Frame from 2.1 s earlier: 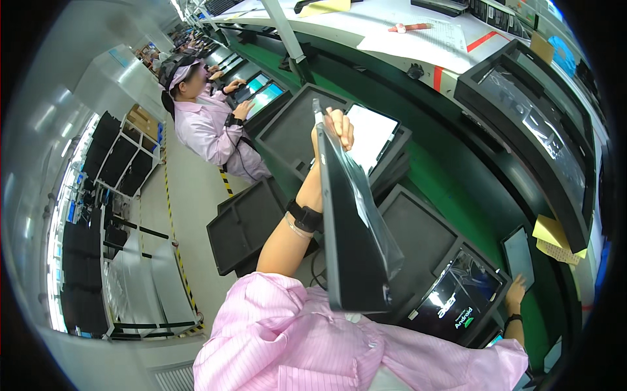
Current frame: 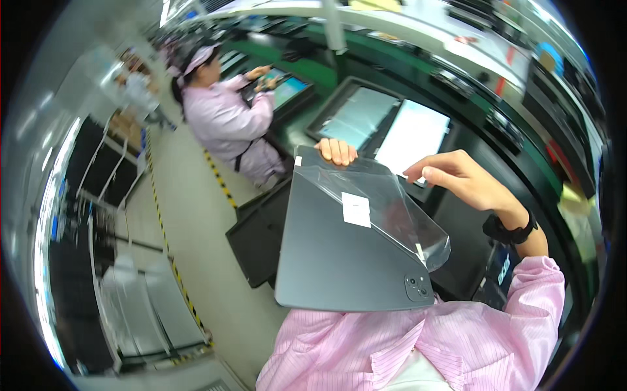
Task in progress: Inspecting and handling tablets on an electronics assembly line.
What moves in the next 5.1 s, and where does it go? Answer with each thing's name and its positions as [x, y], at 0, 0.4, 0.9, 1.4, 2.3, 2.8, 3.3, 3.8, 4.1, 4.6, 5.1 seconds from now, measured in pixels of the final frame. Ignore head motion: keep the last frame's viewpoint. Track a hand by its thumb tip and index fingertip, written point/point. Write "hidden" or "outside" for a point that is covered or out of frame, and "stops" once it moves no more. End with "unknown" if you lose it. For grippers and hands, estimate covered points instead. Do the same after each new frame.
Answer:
gray Acer tablet in protective film: [351, 235] [444, 224] [509, 211] [507, 214] [484, 210] [426, 177] [419, 204] [399, 215] [393, 228] [393, 234] [292, 250]
left hand: [318, 148]/[325, 159] [466, 109]/[463, 144] [501, 108]/[504, 135] [486, 152]/[496, 159] [454, 131]/[460, 146] [417, 145]/[422, 149] [389, 163]/[393, 167] [372, 176]/[376, 182] [365, 156]/[369, 164] [373, 123]/[379, 129] [292, 164]/[297, 165]
right hand: [426, 172]/[414, 174] [496, 204]/[491, 213] [558, 240]/[549, 237] [561, 191]/[554, 198] [521, 265]/[520, 261] [516, 246]/[523, 211] [488, 253]/[485, 236] [478, 270]/[462, 249] [457, 293]/[470, 279] [454, 266]/[456, 263] [365, 241]/[367, 234]

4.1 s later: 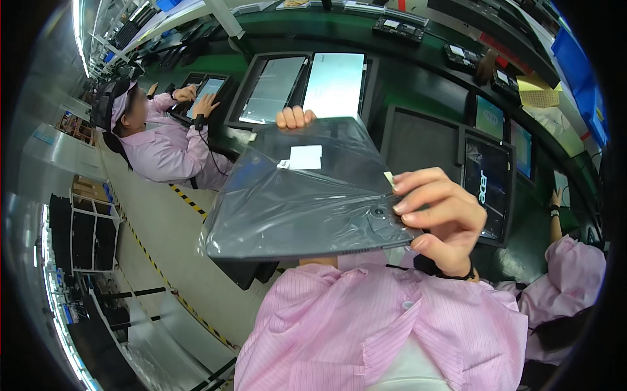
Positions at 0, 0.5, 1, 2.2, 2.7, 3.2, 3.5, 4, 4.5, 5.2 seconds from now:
gray Acer tablet in protective film: [313, 188] [300, 199] [244, 238] [232, 201] [341, 145] [366, 157] [364, 157] [443, 157] [433, 176] [459, 155]
left hand: [277, 125]/[283, 131] [255, 91]/[261, 94] [218, 162]/[221, 161] [242, 168]/[246, 168] [244, 175]/[267, 156] [235, 194]/[255, 189] [304, 253]/[322, 245] [424, 231]/[410, 234] [403, 186]/[393, 183] [430, 229]/[437, 197]
right hand: [402, 242]/[408, 221] [379, 212]/[379, 208] [316, 207]/[318, 200] [306, 211]/[303, 172] [443, 115]/[437, 112] [437, 143]/[428, 131] [417, 136]/[404, 132] [418, 144]/[406, 160] [453, 161]/[447, 168] [499, 201]/[510, 197]

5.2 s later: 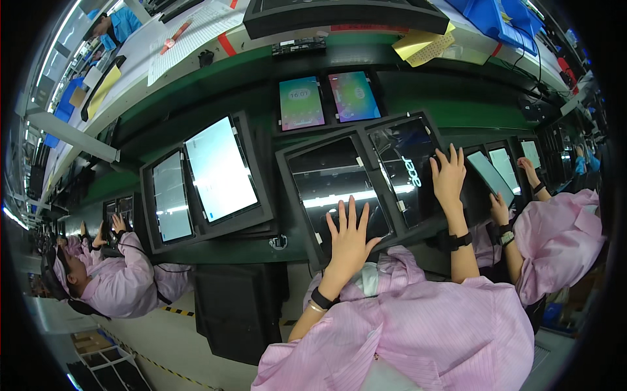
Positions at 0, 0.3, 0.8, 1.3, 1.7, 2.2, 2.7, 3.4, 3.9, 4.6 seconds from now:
gray Acer tablet in protective film: [409, 168] [409, 168] [409, 171] [448, 164] [434, 185] [419, 190] [411, 195] [412, 184] [443, 195] [461, 208]
right hand: [432, 161]/[442, 149] [428, 153]/[441, 154] [429, 162]/[444, 152] [471, 149]/[460, 150] [455, 157]/[439, 156] [445, 156]/[430, 152] [452, 159]/[438, 152] [470, 170]/[451, 160] [425, 138]/[404, 159] [398, 113]/[417, 176]

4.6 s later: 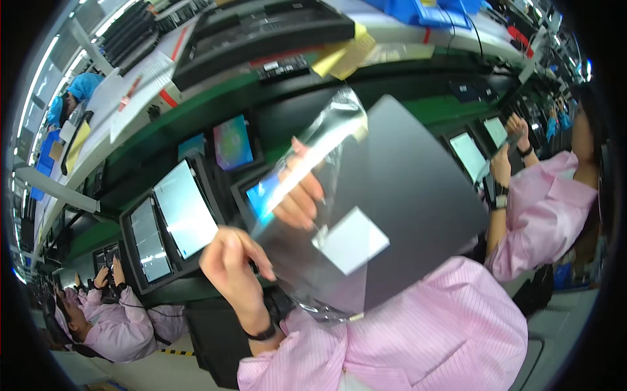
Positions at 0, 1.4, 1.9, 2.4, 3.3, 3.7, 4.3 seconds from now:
gray Acer tablet in protective film: [372, 210] [358, 237] [357, 248] [349, 245] [209, 221] [221, 232] [274, 227]
left hand: [228, 233]/[248, 251] [352, 177]/[346, 207] [353, 206]/[346, 232] [340, 195]/[337, 219] [111, 229]/[161, 208] [108, 222]/[143, 212] [135, 154]/[170, 168]
right hand: [295, 135]/[319, 188] [336, 123]/[326, 157] [340, 126]/[329, 163] [330, 123]/[320, 158] [307, 254]/[292, 215] [368, 232]/[353, 225] [314, 136]/[310, 156]

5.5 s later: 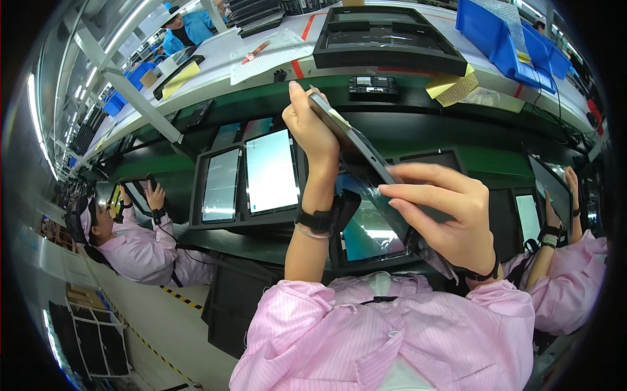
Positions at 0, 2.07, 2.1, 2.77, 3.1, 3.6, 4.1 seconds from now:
gray Acer tablet in protective film: [372, 166] [393, 186] [394, 186] [395, 186] [393, 190] [367, 184] [362, 202]
left hand: [289, 84]/[319, 117] [356, 99]/[366, 127] [356, 98]/[366, 126] [353, 101]/[368, 125] [346, 102]/[359, 128] [302, 119]/[318, 138] [278, 133]/[301, 148]
right hand: [399, 208]/[395, 191] [400, 189]/[390, 161] [401, 189]/[390, 161] [402, 165]/[389, 159] [408, 177]/[389, 163] [421, 253]/[422, 226] [411, 276]/[423, 251]

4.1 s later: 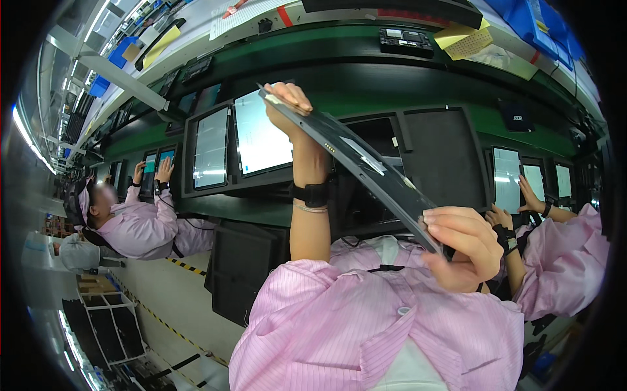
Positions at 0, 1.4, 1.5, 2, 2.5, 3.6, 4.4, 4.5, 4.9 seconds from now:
gray Acer tablet in protective film: [361, 164] [329, 198] [329, 196] [348, 195] [314, 191] [404, 150] [444, 176] [465, 178] [446, 168]
black two-slot foam tray: [409, 171] [409, 171] [409, 171] [409, 171] [409, 171] [409, 171] [409, 171] [409, 171] [407, 154]
left hand: [262, 87]/[289, 102] [265, 108]/[271, 106] [260, 109]/[270, 108] [260, 73]/[285, 103] [215, 91]/[243, 118] [306, 93]/[341, 101] [373, 186]/[375, 178] [352, 194]/[341, 187] [345, 199]/[326, 197]
right hand: [417, 256]/[434, 229] [408, 71]/[402, 89] [409, 69]/[404, 89] [455, 71]/[434, 77] [413, 264]/[420, 248] [495, 159]/[488, 150] [520, 204]/[507, 190] [518, 212]/[510, 202] [495, 200]/[519, 196]

